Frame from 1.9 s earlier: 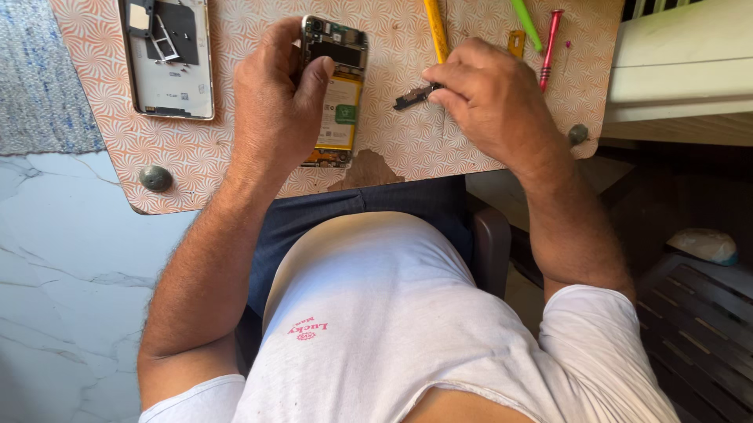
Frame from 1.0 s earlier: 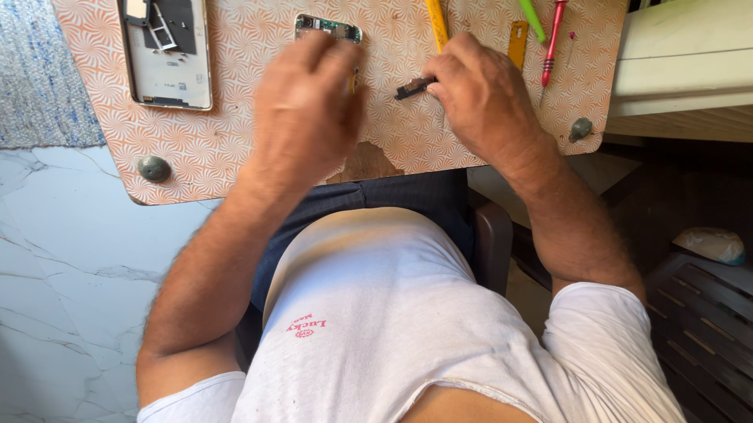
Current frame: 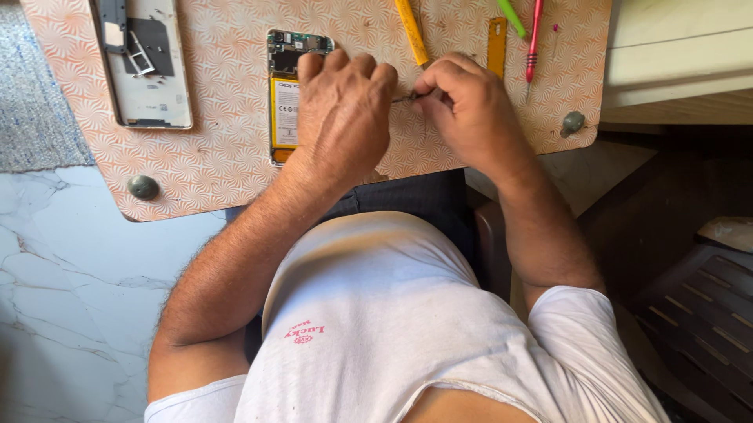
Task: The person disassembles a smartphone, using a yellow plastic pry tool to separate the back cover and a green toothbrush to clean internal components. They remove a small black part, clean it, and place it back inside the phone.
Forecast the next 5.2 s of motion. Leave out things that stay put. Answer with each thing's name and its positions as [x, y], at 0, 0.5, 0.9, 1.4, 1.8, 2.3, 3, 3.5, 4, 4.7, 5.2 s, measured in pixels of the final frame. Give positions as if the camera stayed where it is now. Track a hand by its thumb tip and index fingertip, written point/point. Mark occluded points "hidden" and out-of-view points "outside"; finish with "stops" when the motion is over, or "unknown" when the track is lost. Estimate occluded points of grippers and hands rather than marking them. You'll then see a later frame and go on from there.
opened smartphone with exposed battery: [294, 98] [294, 98] [296, 92] [289, 84] [297, 91] [279, 98] [287, 98] [286, 111] [291, 114] stops
small black circuit strip: [404, 98] [380, 76] [345, 30] [324, 24] [335, 25] [339, 72] stops
left hand: [374, 101]/[383, 90] [363, 101]/[339, 84] [327, 171]/[268, 88] [320, 163]/[232, 56] [307, 86]/[297, 46] [280, 86]/[279, 37] [296, 94]/[285, 51] [279, 117]/[304, 72] [290, 120]/[310, 74] [303, 124]/[305, 75] [302, 121]/[307, 67]
right hand: [415, 104]/[420, 87] [380, 84]/[384, 63] [348, 41]/[337, 21] [324, 47]/[319, 33] [341, 52]/[339, 26] [357, 29]/[337, 26] [327, 39]/[320, 37] [346, 75]/[324, 49] [350, 83]/[329, 54] [352, 95]/[324, 66] [350, 91]/[325, 61]

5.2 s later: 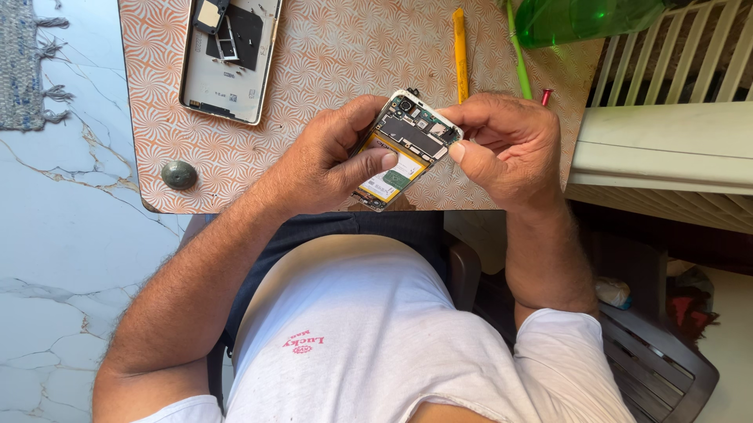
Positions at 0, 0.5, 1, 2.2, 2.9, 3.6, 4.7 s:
opened smartphone with exposed battery: [402, 150] [399, 151] [396, 153] [391, 159] [379, 140] [359, 138] [371, 136]
yellow utility knife: [461, 60] [461, 60] [461, 60] [461, 60] [461, 60] [461, 60] [477, 87]
left hand: [397, 159]/[403, 113] [393, 157]/[402, 108] [393, 155]/[401, 109] [388, 155]/[403, 111] [381, 141]/[384, 99] [369, 139]/[360, 102] [381, 135]/[375, 94]
right hand: [455, 146]/[442, 118] [454, 144]/[439, 115] [461, 134]/[439, 113] [455, 145]/[438, 110] [504, 77]/[504, 63] [523, 141]/[531, 123] [480, 86]/[466, 71]

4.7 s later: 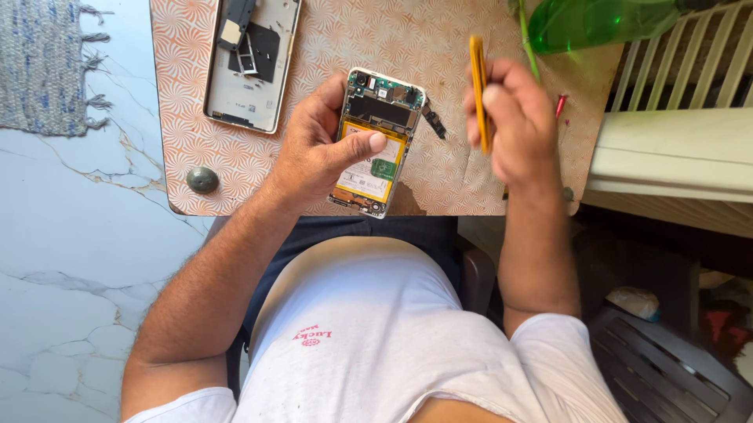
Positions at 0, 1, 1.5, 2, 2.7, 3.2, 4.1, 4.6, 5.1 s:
opened smartphone with exposed battery: [375, 142] [377, 142] [381, 142] [382, 143] [377, 146] [378, 154] stops
yellow utility knife: [480, 94] [484, 117] [483, 139] [484, 148] [482, 135] [512, 136] [508, 67] [513, 73] [516, 74]
left hand: [384, 141]/[380, 103] [383, 140]/[381, 102] [389, 141]/[387, 102] [391, 141]/[389, 100] [383, 138]/[384, 104] [385, 132]/[387, 115] [394, 134]/[392, 117] stops
right hand: [486, 92]/[472, 77] [484, 137]/[474, 109] [490, 159]/[476, 139] [503, 152]/[481, 155] [499, 135]/[496, 103] [485, 133]/[485, 111] [467, 96]/[473, 74] [462, 94]/[478, 79] [461, 95]/[477, 80]

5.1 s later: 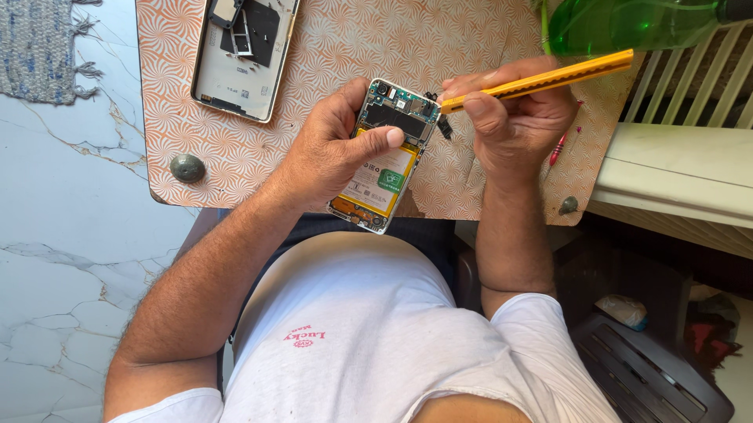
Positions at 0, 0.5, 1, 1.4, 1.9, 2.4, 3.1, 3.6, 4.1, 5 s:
yellow utility knife: [537, 81] [532, 81] [534, 82] [530, 82] [531, 82] [527, 84] [532, 87] [526, 91] [526, 98] [526, 99]
right hand: [472, 98]/[491, 82] [471, 98]/[487, 79] [471, 97]/[488, 80] [468, 101]/[486, 82] [473, 99]/[488, 80] [469, 101]/[484, 82] [469, 101]/[487, 84] [466, 106]/[482, 84] [468, 111]/[486, 88] [465, 112]/[482, 95]

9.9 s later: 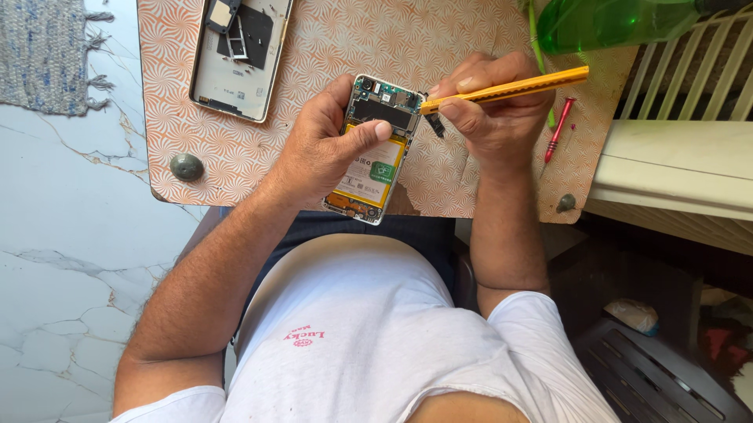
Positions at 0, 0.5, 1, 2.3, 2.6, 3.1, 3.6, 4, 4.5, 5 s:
yellow utility knife: [505, 90] [544, 91] [505, 105] [461, 128] [458, 128] [462, 126] [462, 126] [465, 128] [464, 131] [482, 133]
left hand: [390, 129]/[383, 112] [389, 127]/[383, 110] [385, 128]/[380, 109] [375, 116]/[361, 102] [373, 117]/[360, 102] [376, 117]/[361, 101] [375, 119]/[360, 106] [377, 118]/[361, 102] [375, 118]/[361, 102] [393, 145]/[380, 124]
right hand: [444, 104]/[467, 85] [492, 89]/[507, 78] [474, 99]/[479, 89] [440, 112]/[448, 107] [436, 112]/[445, 105] [439, 111]/[450, 103] [440, 112]/[450, 105] [441, 113]/[451, 106] [440, 113]/[449, 108] [452, 121]/[467, 108]

